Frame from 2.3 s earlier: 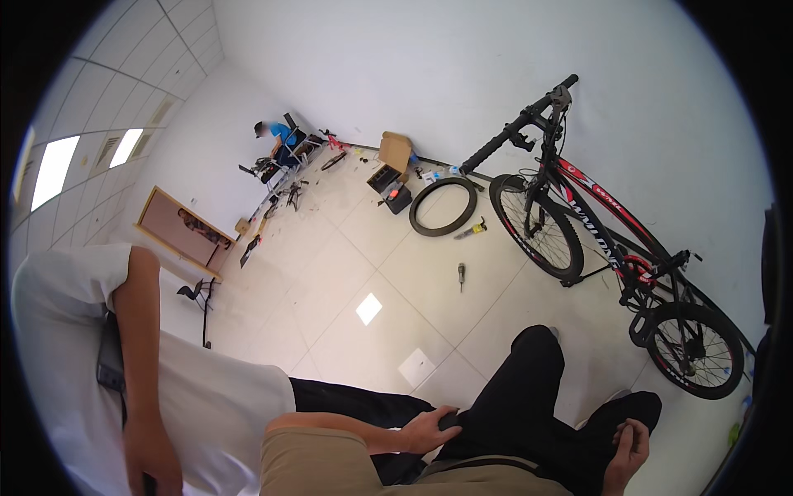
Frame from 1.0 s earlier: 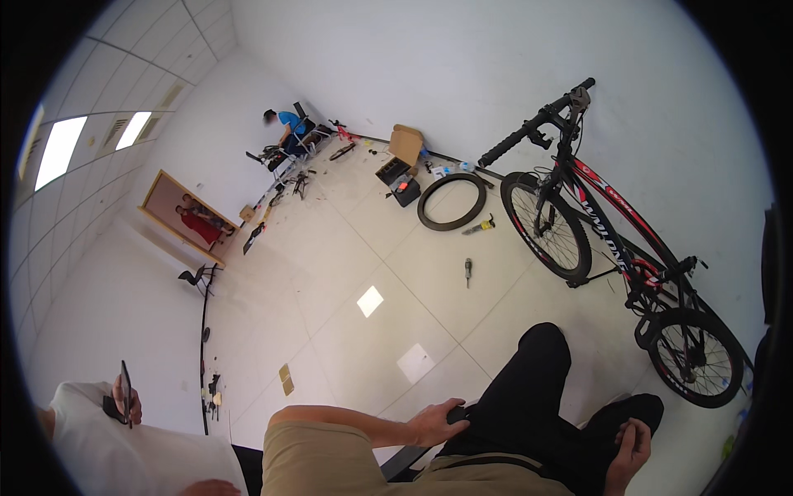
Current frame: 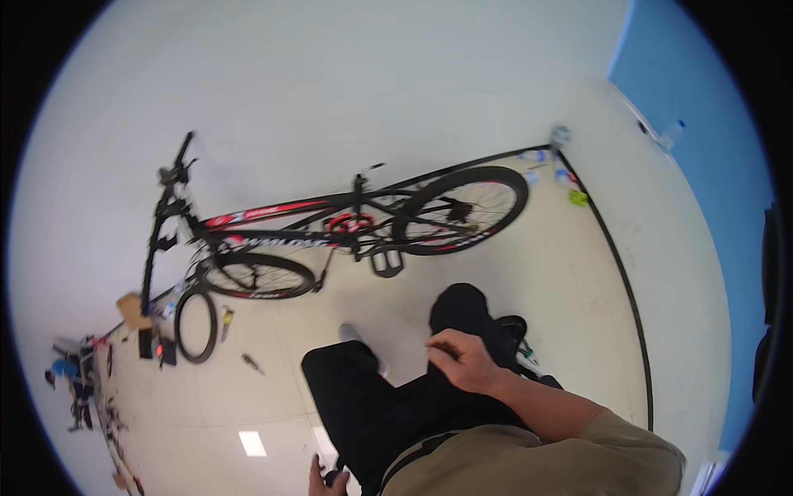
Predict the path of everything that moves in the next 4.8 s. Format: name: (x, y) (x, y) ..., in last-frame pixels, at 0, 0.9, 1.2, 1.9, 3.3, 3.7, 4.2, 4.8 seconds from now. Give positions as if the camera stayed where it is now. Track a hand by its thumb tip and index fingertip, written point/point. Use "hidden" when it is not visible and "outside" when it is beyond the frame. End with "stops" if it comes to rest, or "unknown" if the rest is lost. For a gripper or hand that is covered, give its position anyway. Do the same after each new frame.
left hand: (341, 469)/(323, 456) (154, 278)/(142, 270) (152, 276)/(146, 266) (150, 284)/(142, 265) (163, 277)/(159, 266) stops
right hand: (430, 352)/(429, 347) (414, 293)/(419, 258) (367, 181)/(377, 155) (362, 198)/(362, 188) (378, 185)/(376, 176) stops

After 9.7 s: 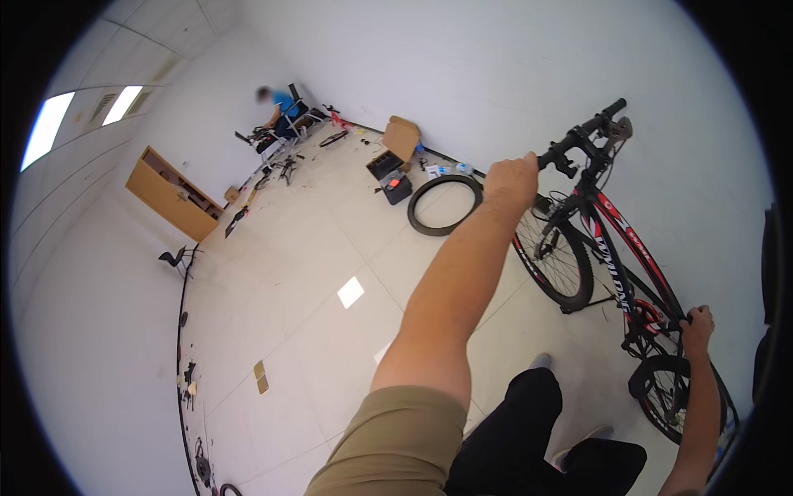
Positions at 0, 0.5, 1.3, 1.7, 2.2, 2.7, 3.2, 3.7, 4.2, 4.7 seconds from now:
left hand: (524, 178)/(523, 169) (511, 175)/(514, 162) (506, 167)/(510, 157) (507, 166)/(511, 156) (507, 168)/(510, 160) (505, 163)/(512, 149) (505, 161)/(507, 148) (507, 149)/(493, 120) (471, 392)/(477, 371) (419, 433)/(424, 411)
right hand: (685, 325)/(691, 317) (679, 322)/(686, 315) (679, 321)/(684, 314) (679, 322)/(685, 314) (687, 358)/(688, 362) outside outside (603, 495)/outside (611, 476)/(601, 482) (580, 491)/(580, 483)

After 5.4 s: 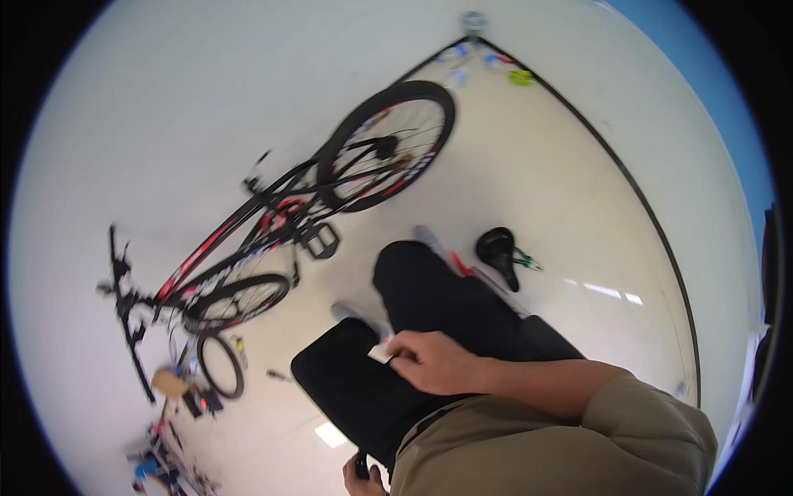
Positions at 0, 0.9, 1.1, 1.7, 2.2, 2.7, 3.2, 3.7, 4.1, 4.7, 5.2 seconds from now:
right hand: (396, 363)/(394, 354) (408, 355)/(403, 349) (409, 355)/(403, 349) (409, 355)/(405, 350) (409, 356)/(405, 355) (406, 357)/(404, 357) (409, 357)/(405, 357) (409, 356)/(405, 355) (404, 361)/(401, 357) (393, 374)/(390, 367) (394, 375)/(393, 373)

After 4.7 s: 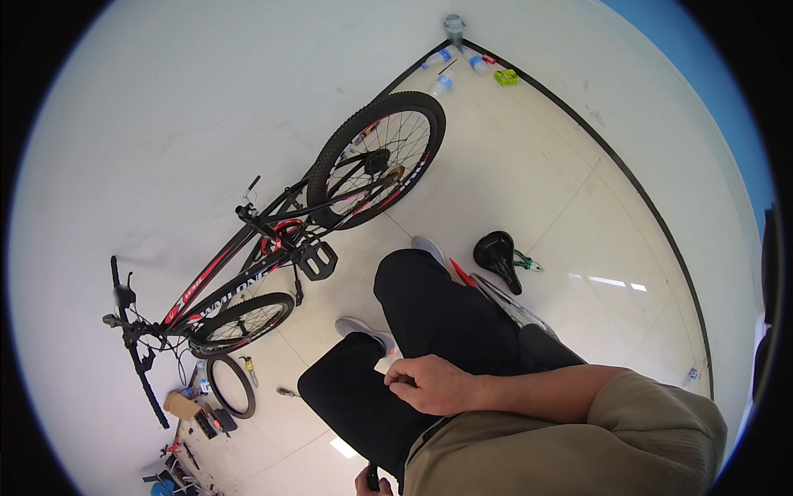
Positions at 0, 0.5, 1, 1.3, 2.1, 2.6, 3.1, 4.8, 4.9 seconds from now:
black and red bicycle mudguard: (467, 279) (467, 279) (467, 279) (467, 279) (467, 279) (467, 279) (467, 279) (487, 310) (489, 310)
left hand: (380, 479)/(371, 468) (383, 479)/(372, 468) (378, 479)/(368, 468) (375, 478)/(365, 468) (354, 476)/(360, 467) (373, 478)/(358, 470) (379, 484)/(377, 481) outside outside
right hand: (395, 387)/(393, 380) (397, 388)/(396, 385) (391, 389)/(391, 386) (390, 386)/(391, 389) (388, 386)/(388, 389) (392, 364)/(388, 355) (458, 251)/(459, 252) (464, 295)/(467, 294) (463, 296)/(466, 295)

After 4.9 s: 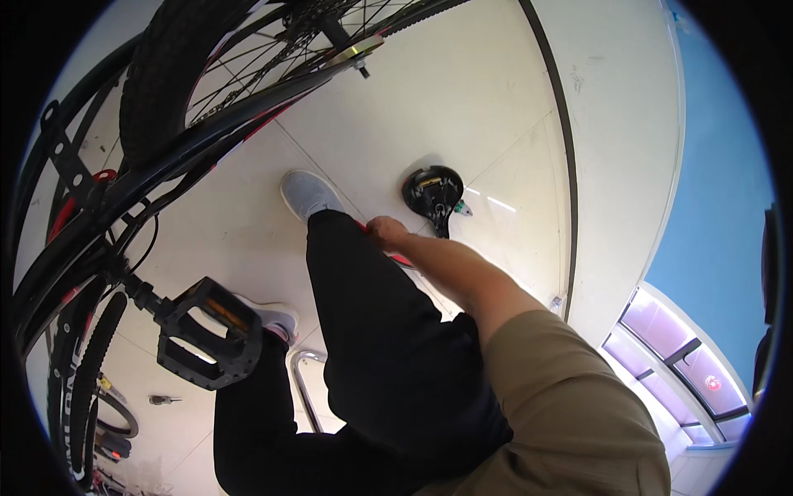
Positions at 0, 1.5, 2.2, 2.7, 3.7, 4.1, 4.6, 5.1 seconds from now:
black and red bicycle mudguard: (399, 258) (604, 114) outside outside (638, 468) (610, 454) (589, 466) (570, 472)
left hand: outside (387, 495)/outside outside outside outside/(464, 494) (453, 491)/(451, 483) (451, 483)/(449, 479) (451, 469)/(442, 473)
right hand: (367, 242)/(369, 238) (624, 86)/(612, 75) (542, 340)/(522, 365) (593, 288)/(571, 310) (512, 492)/(489, 489) (500, 477)/(477, 472) (480, 477)/(469, 475) (474, 467)/(474, 471)

